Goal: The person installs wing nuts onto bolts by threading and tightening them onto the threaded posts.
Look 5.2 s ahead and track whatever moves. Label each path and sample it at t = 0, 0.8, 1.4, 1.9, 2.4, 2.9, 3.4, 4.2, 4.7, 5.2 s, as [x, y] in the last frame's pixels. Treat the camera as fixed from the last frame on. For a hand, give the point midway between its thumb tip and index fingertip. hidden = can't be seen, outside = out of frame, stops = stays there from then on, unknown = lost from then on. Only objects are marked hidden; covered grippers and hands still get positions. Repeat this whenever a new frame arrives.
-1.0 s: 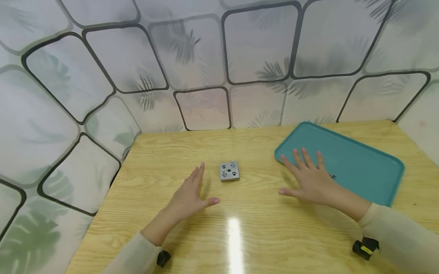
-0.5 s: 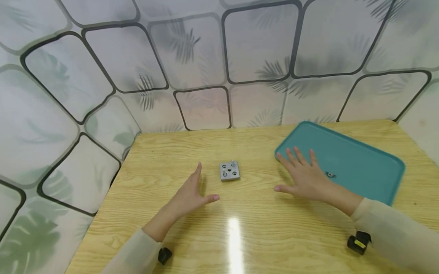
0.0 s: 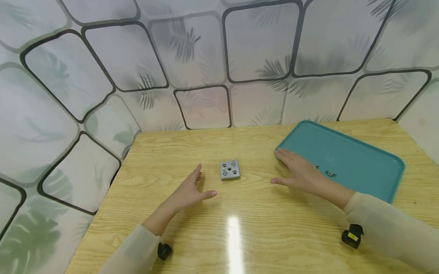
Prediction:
left hand: [208, 177] [213, 179] [215, 174] [217, 171] [219, 170] [222, 170] [223, 171] [224, 172] [225, 174] [228, 176]
right hand: [273, 166] [265, 167] [256, 168] [249, 167] [243, 166] [238, 166] unknown

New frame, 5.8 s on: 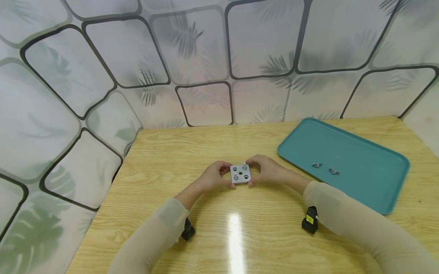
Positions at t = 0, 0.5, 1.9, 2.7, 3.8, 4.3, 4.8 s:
square metal plate with bolts: [241, 174] [244, 176] [265, 188] [273, 194] [282, 201] stops
left hand: [234, 176] [238, 178] [257, 189] [265, 196] [272, 202] [272, 183] [276, 167]
right hand: [246, 173] [250, 175] [272, 188] [280, 195] [289, 201] stops

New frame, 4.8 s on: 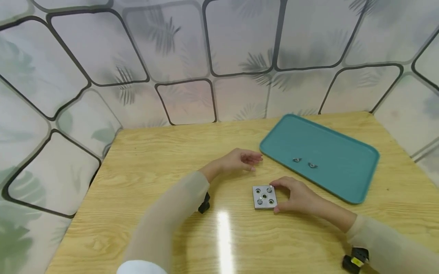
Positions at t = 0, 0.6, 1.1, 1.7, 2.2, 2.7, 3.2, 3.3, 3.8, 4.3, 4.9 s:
small metal wing nut: [297, 160] [297, 160] [297, 160] [297, 160] [297, 160] [297, 161] [295, 160] [294, 159] [295, 159] [288, 157] [273, 159]
left hand: [258, 163] [277, 151] [295, 154] [302, 159] [300, 159] [298, 161] [295, 159] [294, 158] [293, 159] [286, 157] [270, 159]

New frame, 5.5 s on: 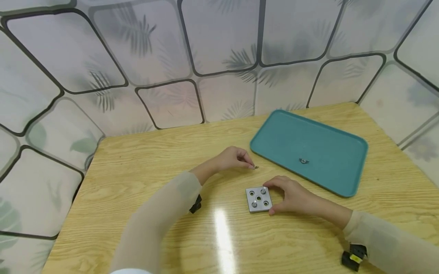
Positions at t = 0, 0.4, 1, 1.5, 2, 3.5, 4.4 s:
small metal wing nut: [255, 167] [254, 177] [261, 186] stops
left hand: [252, 167] [251, 176] [256, 186] [262, 187] [263, 188] [266, 181] [265, 188]

